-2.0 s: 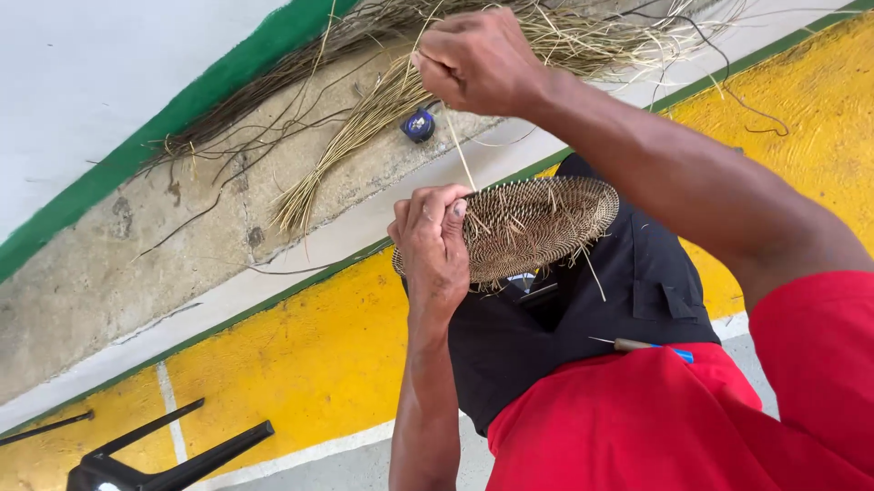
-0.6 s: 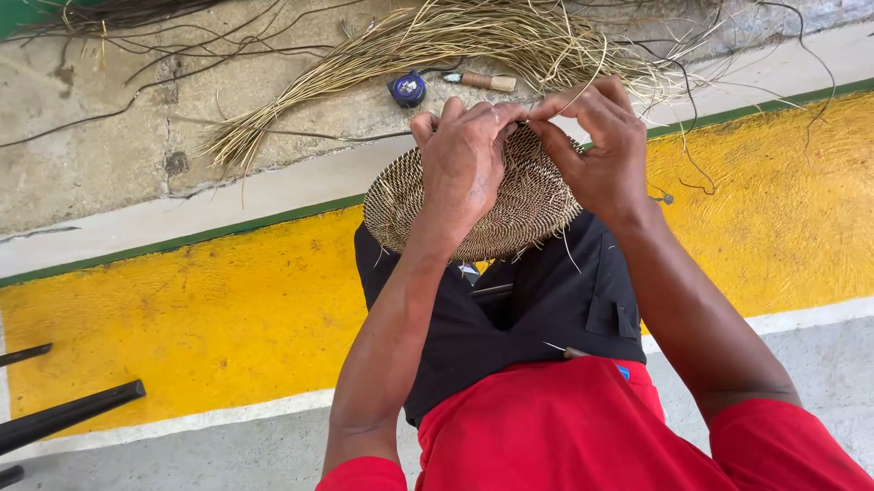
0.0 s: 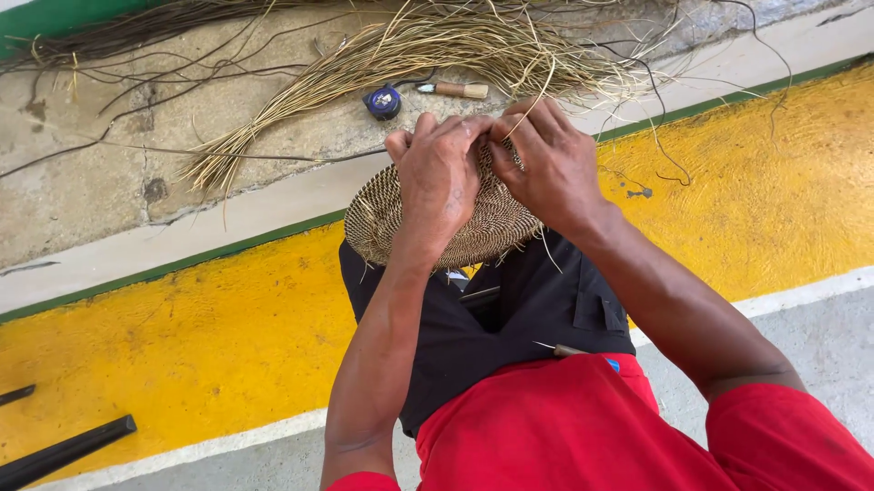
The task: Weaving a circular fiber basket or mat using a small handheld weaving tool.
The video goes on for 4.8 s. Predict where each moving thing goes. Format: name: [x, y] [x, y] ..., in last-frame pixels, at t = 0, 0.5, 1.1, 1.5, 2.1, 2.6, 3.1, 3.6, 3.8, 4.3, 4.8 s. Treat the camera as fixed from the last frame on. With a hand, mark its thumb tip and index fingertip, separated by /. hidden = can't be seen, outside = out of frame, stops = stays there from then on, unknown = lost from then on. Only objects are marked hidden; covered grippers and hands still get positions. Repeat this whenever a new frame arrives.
round woven fiber basket: [453, 205] [451, 207] [468, 256] [458, 260] [473, 247] [453, 228] [461, 230] [452, 218] [466, 242] [472, 243] [479, 247]
pale weaving fiber strand: [542, 93] [550, 125] [532, 262] [542, 297] [488, 194] [473, 153] [464, 160] [429, 133] [460, 157] [417, 68] [460, 144]
left hand: [473, 147]/[490, 120] [470, 168]/[488, 139] [484, 252]/[481, 228] [493, 276]/[486, 262] [451, 226]/[454, 220] [454, 191]/[453, 187] [454, 191]/[450, 185] [436, 180]/[433, 174] [454, 170]/[457, 161] [459, 181]/[457, 180] [453, 181]/[452, 174]
right hand: [490, 142]/[497, 131] [494, 168]/[501, 156] [519, 216]/[504, 208] [518, 270]/[505, 261] [526, 179]/[516, 188] [473, 140]/[485, 167] [453, 140]/[462, 155] [365, 51]/[404, 86] [455, 133]/[460, 165] [444, 110]/[460, 116] [491, 163]/[488, 179]

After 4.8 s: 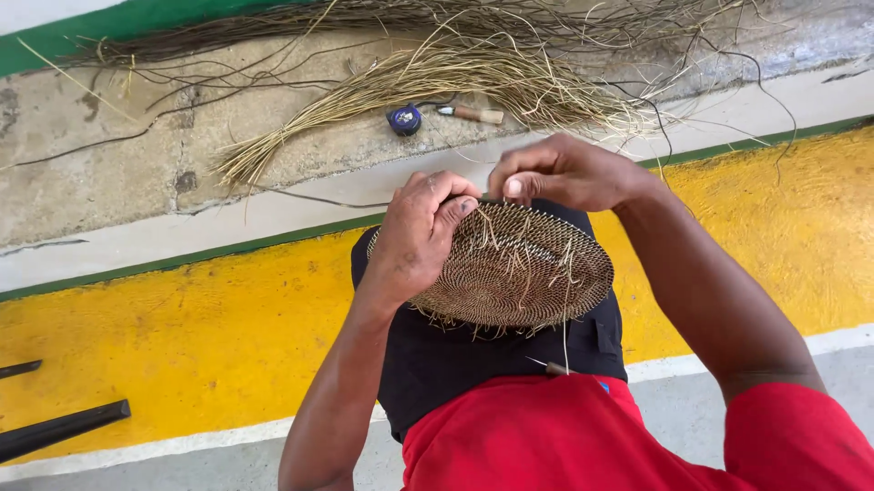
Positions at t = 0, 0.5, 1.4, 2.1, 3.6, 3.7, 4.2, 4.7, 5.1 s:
round woven fiber basket: [492, 263] [488, 262] [484, 262] [481, 260] [463, 253] [458, 263] [461, 279] [454, 265] [460, 250]
pale weaving fiber strand: [481, 164] [505, 87] [560, 164] [562, 163] [559, 233] [557, 268] [594, 250] [505, 219] [538, 182]
left hand: [473, 198]/[472, 191] [489, 186]/[487, 185] [493, 186]/[490, 185] [492, 185]/[491, 186] [477, 249]/[470, 241] [471, 269]/[458, 260] [491, 272]/[478, 260] [486, 241]/[480, 230] [493, 205]/[491, 201]
right hand: [509, 184]/[504, 199] [515, 128]/[526, 149] [534, 193]/[536, 185] [532, 186]/[540, 185] [521, 248]/[527, 231] [516, 268]/[521, 254] [537, 261]/[535, 249] [500, 175]/[499, 178] [509, 181]/[521, 180]

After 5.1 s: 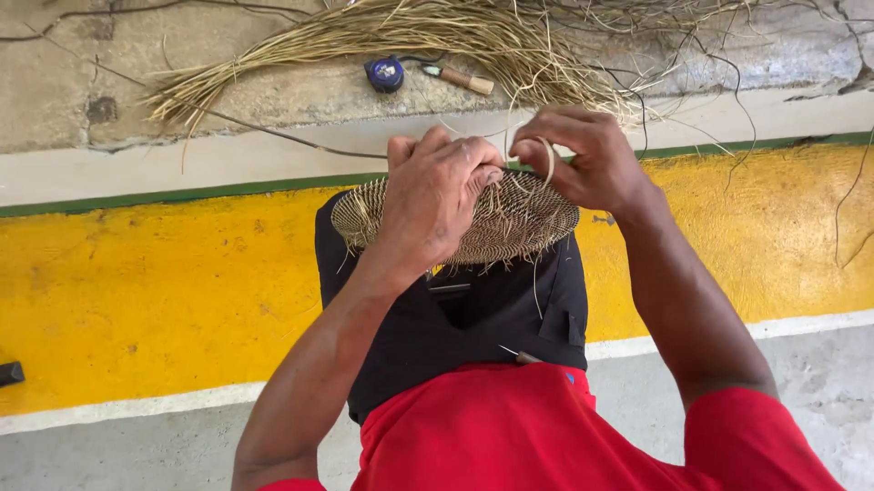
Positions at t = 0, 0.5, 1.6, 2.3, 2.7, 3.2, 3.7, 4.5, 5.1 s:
pale weaving fiber strand: [546, 157] [533, 163] [499, 121] [501, 133] [482, 80] [550, 119] [565, 121] [567, 134] [555, 184]
left hand: [503, 174]/[500, 168] [504, 168]/[500, 164] [496, 158]/[494, 154] [488, 163]/[514, 154] [482, 163]/[505, 147] [474, 160]/[499, 142] [468, 158]/[498, 140] [470, 156]/[499, 141] [470, 200]/[478, 171]
right hand: [518, 151]/[528, 153] [529, 150]/[548, 162] [518, 160]/[512, 142] [489, 100]/[490, 122] [458, 20]/[479, 45] [538, 181]/[549, 155] [513, 157]/[525, 154] [503, 164]/[513, 155] [519, 190]/[519, 177]

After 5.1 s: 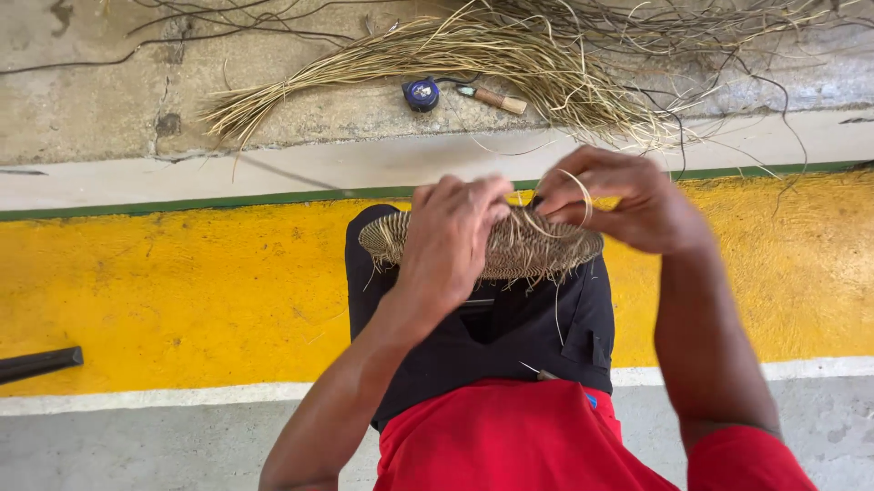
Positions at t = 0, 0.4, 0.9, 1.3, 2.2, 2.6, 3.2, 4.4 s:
round woven fiber basket: [481, 243] [487, 246] [479, 223] [481, 222] [477, 219] [478, 219] [477, 218] [517, 226]
pale weaving fiber strand: [584, 198] [532, 202] [531, 135] [536, 106] [585, 134] [576, 144] [580, 141] [514, 199]
left hand: [499, 211]/[507, 183] [509, 209]/[512, 198] [513, 172]/[523, 164] [504, 164]/[515, 157] [497, 169]/[525, 143] [498, 168]/[526, 143] [499, 167]/[522, 144] [510, 189]/[506, 180]
right hand: [548, 202]/[548, 189] [544, 168]/[540, 165] [532, 96]/[547, 123] outside/[572, 29] [533, 179]/[542, 171] [529, 173]/[540, 168] [526, 175]/[534, 166] [518, 163]/[510, 161]

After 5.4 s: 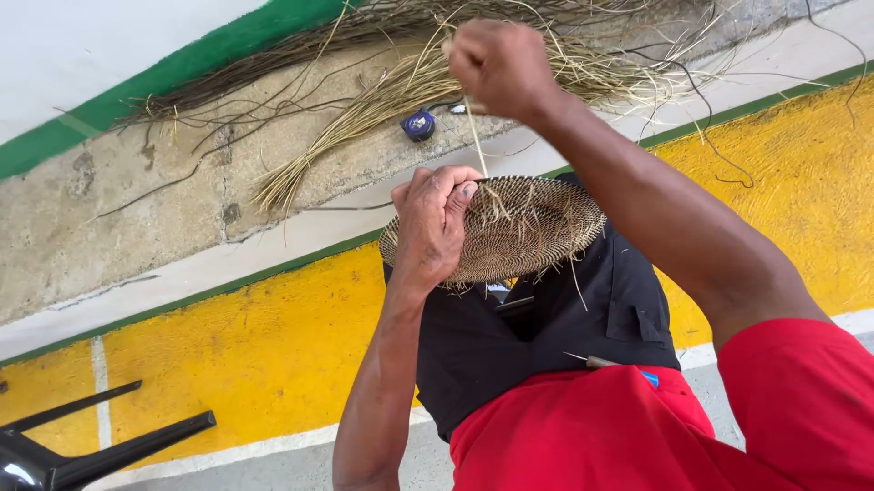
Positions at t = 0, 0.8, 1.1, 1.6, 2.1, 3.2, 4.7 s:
round woven fiber basket: [493, 229] [464, 229] [464, 229] [463, 230] [464, 235] [492, 244] [496, 269]
pale weaving fiber strand: [475, 136] [518, 141] [519, 140] [513, 146] [517, 163] [483, 189] [510, 216]
left hand: [473, 183]/[476, 174] [487, 195]/[480, 167] [490, 196]/[482, 167] [489, 195]/[483, 167] [474, 205]/[479, 173] [477, 213]/[479, 200] [486, 309]/[479, 292]
right hand: [466, 44]/[474, 58] [501, 192]/[503, 181] [498, 190]/[499, 176] [495, 187]/[496, 176] [506, 198]/[501, 187] [449, 141]/[481, 147] [590, 294]/[571, 268]

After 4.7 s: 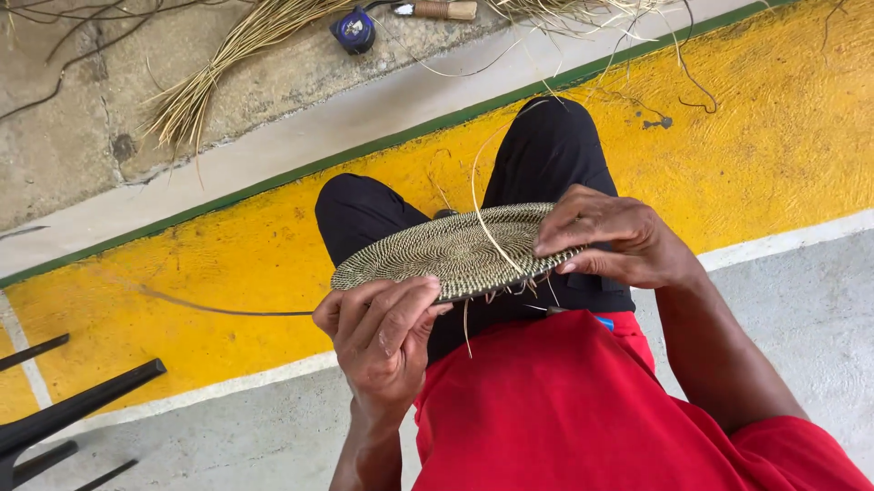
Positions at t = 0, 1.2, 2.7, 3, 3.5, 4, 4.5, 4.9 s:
round woven fiber basket: [457, 255] [443, 255] [435, 218] [431, 206] [431, 206] [430, 205] [434, 205] [453, 217]
pale weaving fiber strand: [475, 184] [485, 147] [488, 22] [505, 108] [530, 104] [536, 101] [533, 104] [494, 160]
left hand: [446, 306]/[437, 288] [464, 262]/[405, 280] [464, 161]/[464, 147] [443, 148]/[477, 112] [436, 151]/[477, 114] [434, 144]/[475, 110] [435, 152]/[475, 115] [436, 171]/[436, 148]
right hand: [564, 281]/[545, 254] [546, 244]/[525, 235] [489, 76]/[500, 103] [585, 140]/[560, 143] [511, 148]/[518, 153] [498, 133]/[505, 133] [493, 140]/[491, 130] [480, 130]/[456, 121]

